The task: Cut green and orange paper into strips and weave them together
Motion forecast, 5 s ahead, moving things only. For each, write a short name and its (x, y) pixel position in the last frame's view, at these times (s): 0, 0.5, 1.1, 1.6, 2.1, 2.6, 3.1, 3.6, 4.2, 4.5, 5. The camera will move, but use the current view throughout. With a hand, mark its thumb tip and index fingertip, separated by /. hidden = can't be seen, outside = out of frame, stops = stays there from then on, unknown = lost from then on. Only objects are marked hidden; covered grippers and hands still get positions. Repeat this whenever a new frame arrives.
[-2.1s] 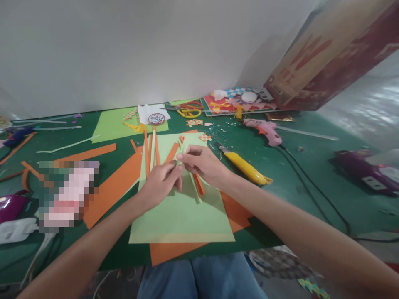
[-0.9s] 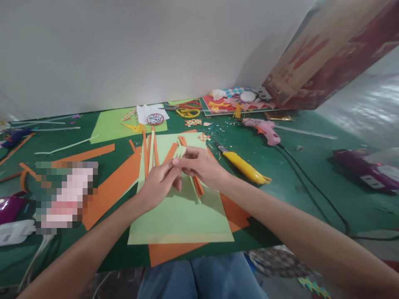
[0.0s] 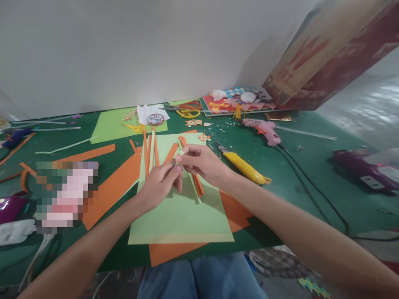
left hand: (181, 165)/(183, 177) (182, 166)/(183, 180) (183, 166)/(182, 184) (181, 165)/(182, 184) (183, 167)/(181, 187) (182, 166)/(181, 183) (181, 166)/(181, 184) (182, 167)/(181, 185) (183, 168)/(181, 186) stops
right hand: (174, 160)/(186, 161) (175, 164)/(187, 164) (176, 159)/(186, 163) (173, 160)/(186, 164) (179, 149)/(193, 156) (174, 160)/(187, 163) (173, 162)/(186, 164) (177, 156)/(189, 159) (174, 158)/(190, 162) (173, 163)/(187, 165) (176, 156)/(192, 160)

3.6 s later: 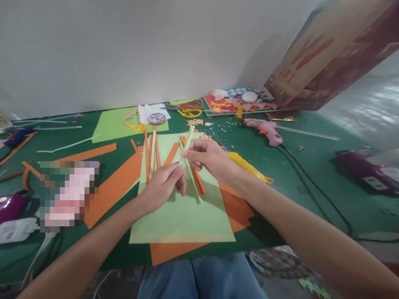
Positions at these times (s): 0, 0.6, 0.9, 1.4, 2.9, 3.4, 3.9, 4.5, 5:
long light green paper strip: (181, 161) (181, 163) (182, 157) (182, 161) (184, 151) (186, 149) (188, 147) (189, 142) (191, 138)
right hand: (178, 155)/(191, 159) (176, 157)/(192, 161) (175, 162)/(189, 164) (178, 155)/(193, 159) (174, 164)/(187, 165) (175, 160)/(188, 163) (177, 158)/(192, 160) (175, 161)/(189, 164) (175, 163)/(187, 165)

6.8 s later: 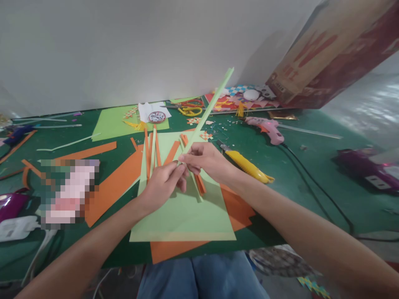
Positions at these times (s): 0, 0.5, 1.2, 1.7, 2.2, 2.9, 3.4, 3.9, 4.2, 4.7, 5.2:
long light green paper strip: (199, 128) (200, 126) (205, 123) (204, 120) (210, 114) (195, 124) (193, 128) (197, 133) (199, 134) (197, 132) (189, 131)
left hand: (184, 165)/(185, 178) (187, 165)/(185, 179) (185, 164)/(185, 179) (182, 164)/(184, 179) (184, 165)/(186, 179) (181, 166)/(182, 180) (180, 164)/(184, 177) (178, 168)/(179, 184) (179, 168)/(181, 183) (176, 167)/(179, 180) (173, 167)/(176, 180)
right hand: (176, 159)/(190, 162) (176, 158)/(191, 161) (178, 157)/(193, 159) (176, 162)/(185, 163) (184, 150)/(196, 153) (178, 158)/(190, 159) (177, 159)/(186, 161) (174, 162)/(188, 165) (174, 165)/(192, 166) (172, 164)/(184, 165) (171, 158)/(186, 160)

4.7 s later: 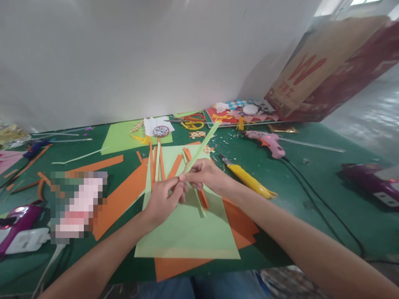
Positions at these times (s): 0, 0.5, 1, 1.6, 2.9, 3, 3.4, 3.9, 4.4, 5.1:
long light green paper strip: (200, 149) (193, 149) (192, 160) (186, 175) (183, 180) (183, 180) (182, 182) (180, 184) (177, 188) (175, 195)
right hand: (177, 181)/(188, 181) (176, 175)/(190, 176) (188, 163)/(203, 167) (181, 177)/(195, 177) (181, 176)/(194, 177) (180, 176)/(193, 178) (178, 176)/(190, 179) (180, 175)/(193, 177) (182, 172)/(194, 175) (183, 173)/(196, 173)

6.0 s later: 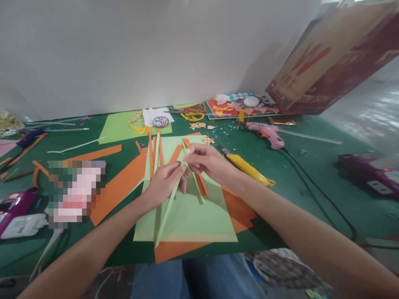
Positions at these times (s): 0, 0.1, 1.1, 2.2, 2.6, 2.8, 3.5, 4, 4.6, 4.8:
long light green paper strip: (173, 195) (171, 200) (165, 204) (163, 207) (186, 215) (196, 217) (199, 212) (195, 204) (190, 190) (188, 183)
left hand: (185, 166)/(187, 179) (184, 165)/(186, 177) (184, 166)/(181, 181) (186, 169)/(182, 185) (188, 167)/(193, 182) (188, 166)/(189, 182) (181, 162)/(179, 171) (178, 158)/(175, 169) stops
right hand: (183, 157)/(194, 159) (180, 161)/(190, 163) (187, 149)/(192, 155) (196, 152)/(199, 154) (186, 161)/(187, 163) (187, 164)/(189, 165) (183, 168)/(190, 169) stops

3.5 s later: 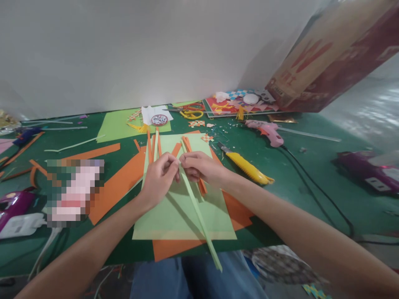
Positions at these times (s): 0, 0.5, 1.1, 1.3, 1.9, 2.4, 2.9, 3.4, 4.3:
long light green paper strip: (198, 210) (194, 202) (189, 188) (187, 181) (181, 171) (177, 163) (173, 155) (164, 148) (141, 135)
left hand: (180, 161)/(178, 170) (176, 156)/(174, 167) (179, 156)/(173, 168) (179, 156)/(174, 168) (181, 156)/(176, 167) (181, 156)/(175, 168) (176, 152)/(172, 165) (173, 151)/(168, 164) (163, 142)/(157, 155)

